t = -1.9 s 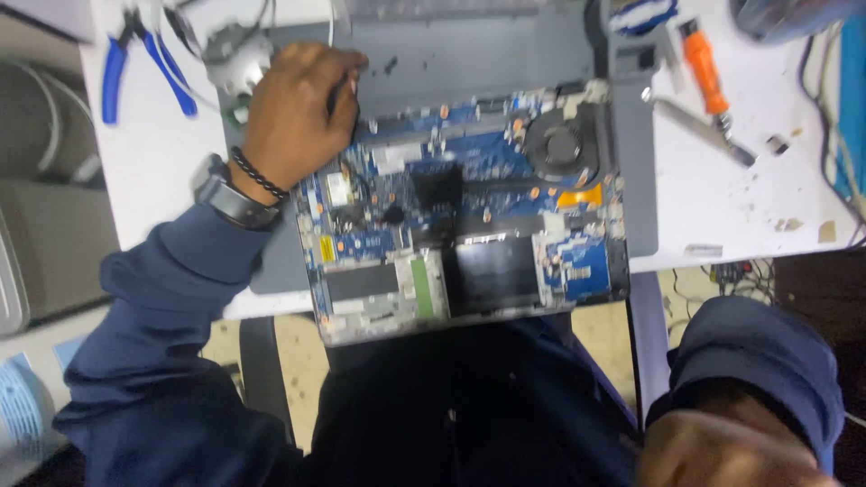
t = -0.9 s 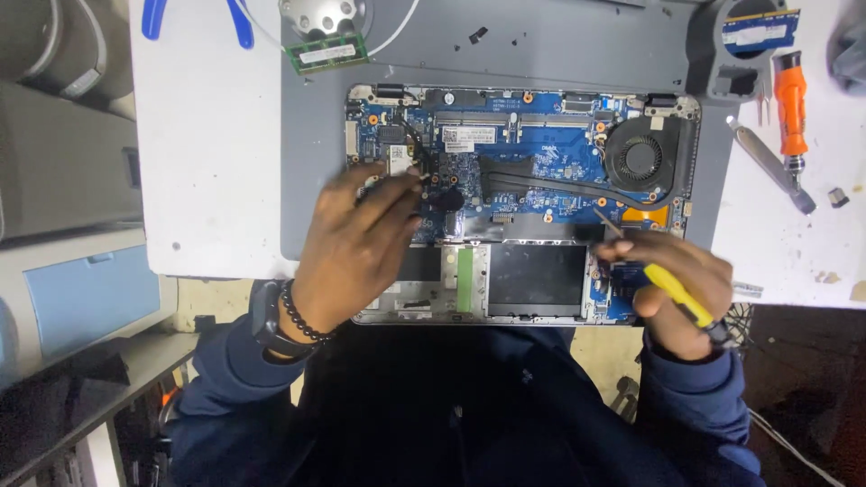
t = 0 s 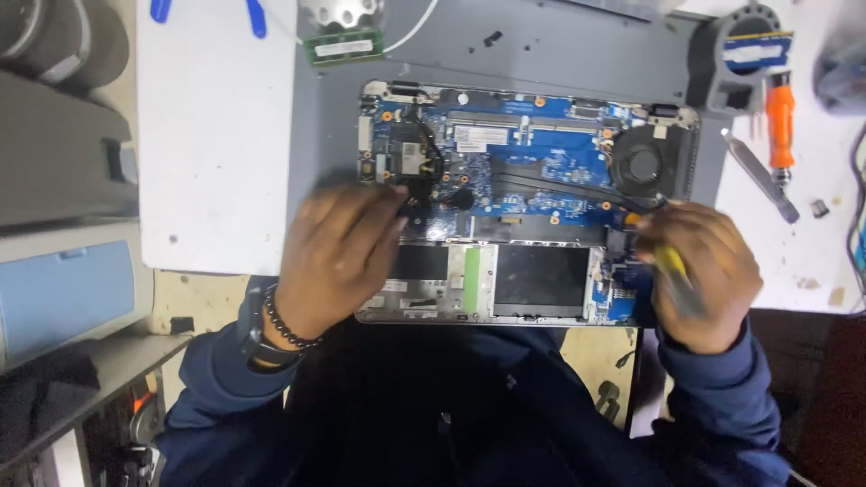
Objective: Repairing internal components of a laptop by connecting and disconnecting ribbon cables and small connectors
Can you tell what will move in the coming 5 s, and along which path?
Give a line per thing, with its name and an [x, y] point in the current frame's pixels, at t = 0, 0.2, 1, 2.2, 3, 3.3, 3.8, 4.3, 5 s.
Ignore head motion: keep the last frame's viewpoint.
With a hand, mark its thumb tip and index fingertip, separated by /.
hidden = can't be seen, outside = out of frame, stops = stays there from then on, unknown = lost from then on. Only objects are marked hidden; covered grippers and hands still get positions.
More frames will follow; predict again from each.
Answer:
yellow and black screwdriver: [673, 268] [588, 180] [584, 20] hidden hidden hidden [591, 20] stops
thin black antenna cable with gold connector: [436, 158] [436, 158] [435, 160] hidden hidden hidden [428, 143] [432, 139] [438, 143]
left hand: [401, 219]/[404, 193] [409, 202]/[410, 169] [414, 172]/[427, 149] [387, 135]/[378, 150] [417, 129]/[377, 160] [416, 137]/[386, 165] [416, 139]/[394, 159] [435, 152]/[422, 143] [433, 142]/[432, 130]
right hand: [660, 243]/[652, 233] [651, 184]/[624, 160] [602, 42]/[619, 18] [453, 173]/[454, 171] [456, 178]/[469, 177] [450, 167]/[458, 168] [436, 155]/[437, 150] [458, 138]/[444, 139] [446, 141]/[455, 147]

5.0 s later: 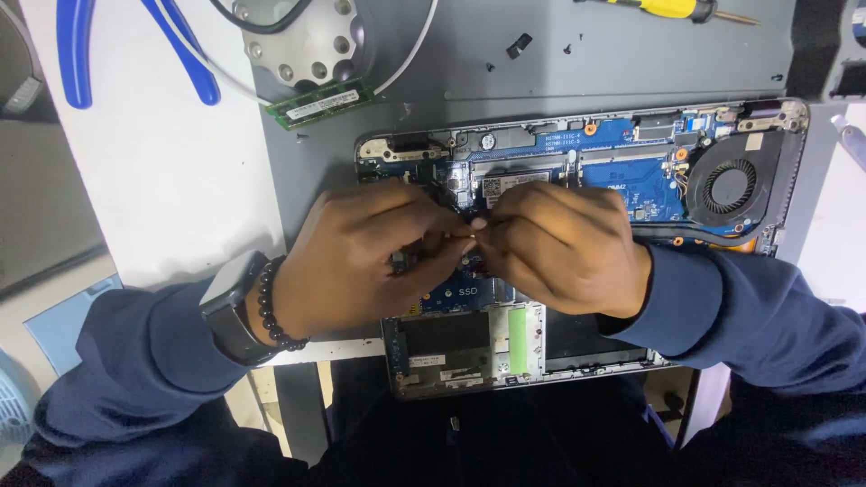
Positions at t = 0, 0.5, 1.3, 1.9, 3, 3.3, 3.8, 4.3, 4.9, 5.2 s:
thin black antenna cable with gold connector: [471, 229] [459, 221] [464, 221] [463, 219] [457, 218] [458, 214] [459, 213] [463, 216] [463, 200] [453, 205]
left hand: [468, 241]/[464, 227] [455, 237]/[449, 227] [457, 233]/[448, 225] [464, 245]/[458, 230] [447, 242]/[444, 238] [454, 231]/[446, 209] [443, 250]/[448, 213] [451, 235]/[446, 222] [437, 219]/[456, 204] [442, 223]/[445, 173]
right hand: [483, 235]/[494, 233] [487, 214]/[468, 223] [471, 221]/[472, 222] [470, 222]/[473, 216] [468, 229]/[473, 227] [476, 222]/[463, 209] [476, 223]/[484, 191] [476, 225]/[495, 222] [469, 201]/[511, 191] [469, 202]/[513, 190]

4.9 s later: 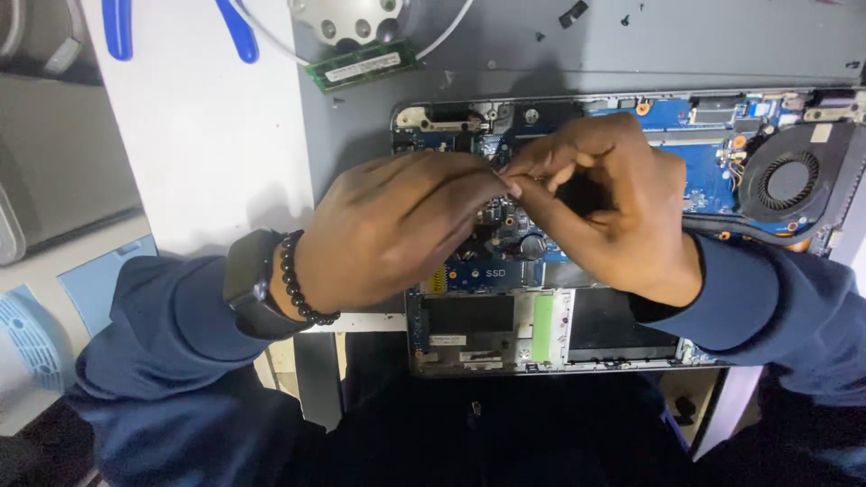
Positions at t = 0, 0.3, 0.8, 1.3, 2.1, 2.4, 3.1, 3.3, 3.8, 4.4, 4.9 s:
thin black antenna cable with gold connector: [502, 176] [491, 180] [489, 184] [488, 189] [473, 181] [479, 196] [477, 181] [476, 198] [483, 180] stops
left hand: [474, 194]/[496, 179] [478, 198]/[487, 144] [478, 196]/[488, 148] [481, 209]/[491, 185] [421, 215]/[428, 231] [434, 202]/[445, 207] [437, 185]/[444, 195] [445, 191]/[452, 192] [460, 197]/[464, 195] [468, 204]/[453, 203] [465, 182]/[444, 196]
right hand: [507, 178]/[555, 169] [507, 179]/[557, 167] [496, 195]/[541, 187] [494, 191]/[524, 181] [491, 182]/[506, 181] [487, 204]/[505, 191] [506, 182]/[530, 168] [491, 211]/[516, 194] [499, 180]/[527, 171] [503, 183]/[513, 186] [515, 181]/[516, 195]

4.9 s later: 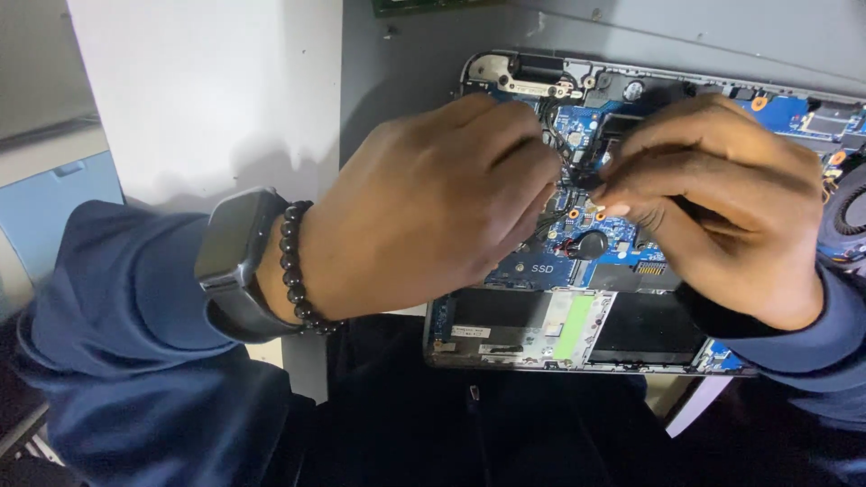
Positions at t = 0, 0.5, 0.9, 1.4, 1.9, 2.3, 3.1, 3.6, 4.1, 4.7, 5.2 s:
thin black antenna cable with gold connector: [572, 180] [573, 177] [572, 182] [574, 183] hidden hidden hidden [563, 185] [569, 187] [589, 186] [588, 177]
left hand: [554, 173]/[523, 186] [512, 172]/[525, 188] [533, 150]/[524, 178] [549, 151]/[541, 164] [530, 134]/[524, 179] [524, 146]/[514, 186] [499, 158]/[507, 191] [539, 187]/[507, 194] [546, 180]/[561, 180] [579, 190]/[572, 194] [572, 169]/[570, 174]
right hand: [607, 178]/[603, 195] [604, 190]/[582, 195] [600, 198]/[582, 197] [571, 215]/[582, 201] [592, 200]/[585, 196] [590, 224]/[589, 197] [582, 215]/[586, 195] [567, 202]/[571, 201] [578, 212]/[566, 204] [595, 212]/[592, 199] [587, 188]/[615, 164]

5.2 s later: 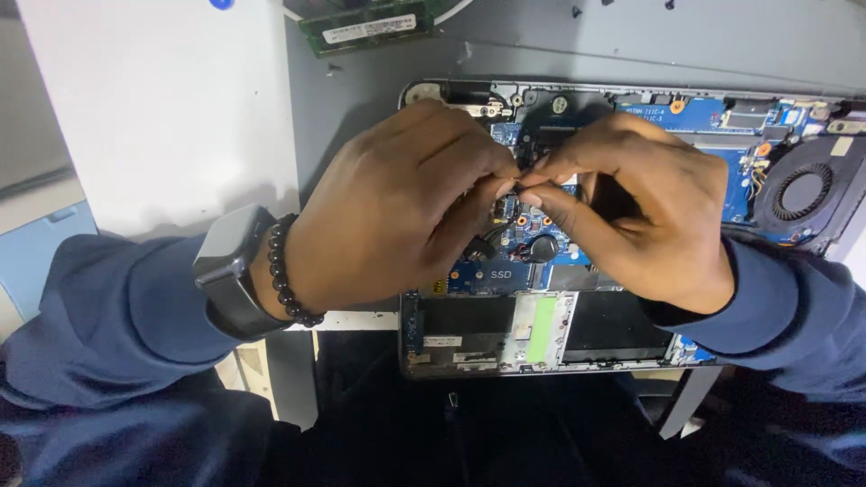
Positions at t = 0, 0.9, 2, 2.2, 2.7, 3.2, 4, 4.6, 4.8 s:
thin black antenna cable with gold connector: [518, 184] [515, 184] [524, 190] [517, 190] [514, 195] [515, 195] [518, 197] [500, 189] [499, 176]
left hand: [499, 178]/[498, 183] [503, 189]/[499, 182] [510, 209]/[506, 195] [508, 206]/[499, 199] [502, 204]/[505, 207] [503, 213]/[495, 203] [495, 212]/[495, 197] [490, 167]/[466, 166] [482, 165]/[448, 167]
right hand: [523, 194]/[543, 170] [523, 178]/[576, 173] [532, 194]/[573, 198] [531, 194]/[570, 193] [526, 197]/[566, 200] [526, 199]/[567, 201] [543, 194]/[561, 204] [518, 204]/[539, 207] [524, 193]/[532, 194]

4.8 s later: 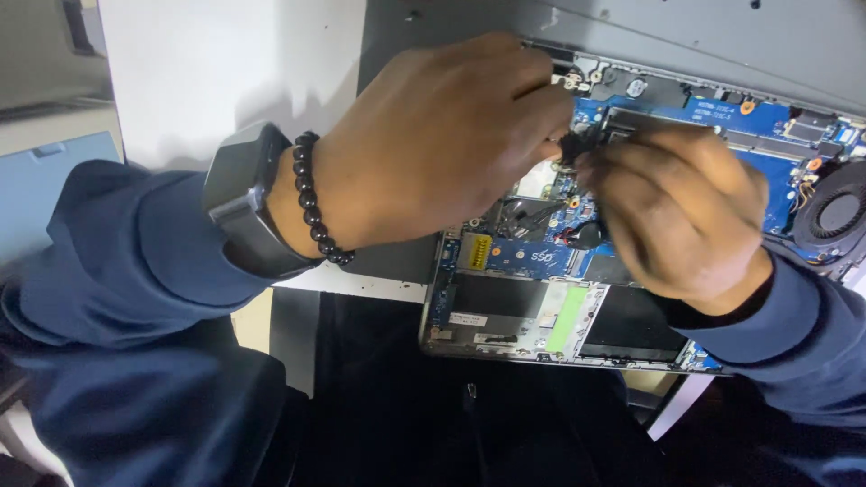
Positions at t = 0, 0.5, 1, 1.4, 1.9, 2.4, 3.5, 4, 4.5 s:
thin black antenna cable with gold connector: [570, 152] [562, 160] [578, 166] [588, 176] [576, 174] [590, 169] [586, 177] [589, 173] [577, 184]
left hand: [553, 139]/[522, 134] [550, 119]/[511, 143] [564, 151]/[515, 181] [578, 165]/[530, 170] [569, 168]/[521, 172] [575, 161]/[523, 174] [585, 183]/[553, 180] [587, 180]/[558, 177] [553, 183]/[521, 207]
right hand: [593, 172]/[598, 175] [582, 181]/[579, 169] [585, 195]/[587, 162] [588, 219]/[592, 197] [601, 190]/[578, 195] [656, 177]/[630, 183] [596, 194]/[600, 181] [607, 185]/[605, 179] [598, 181]/[608, 175]

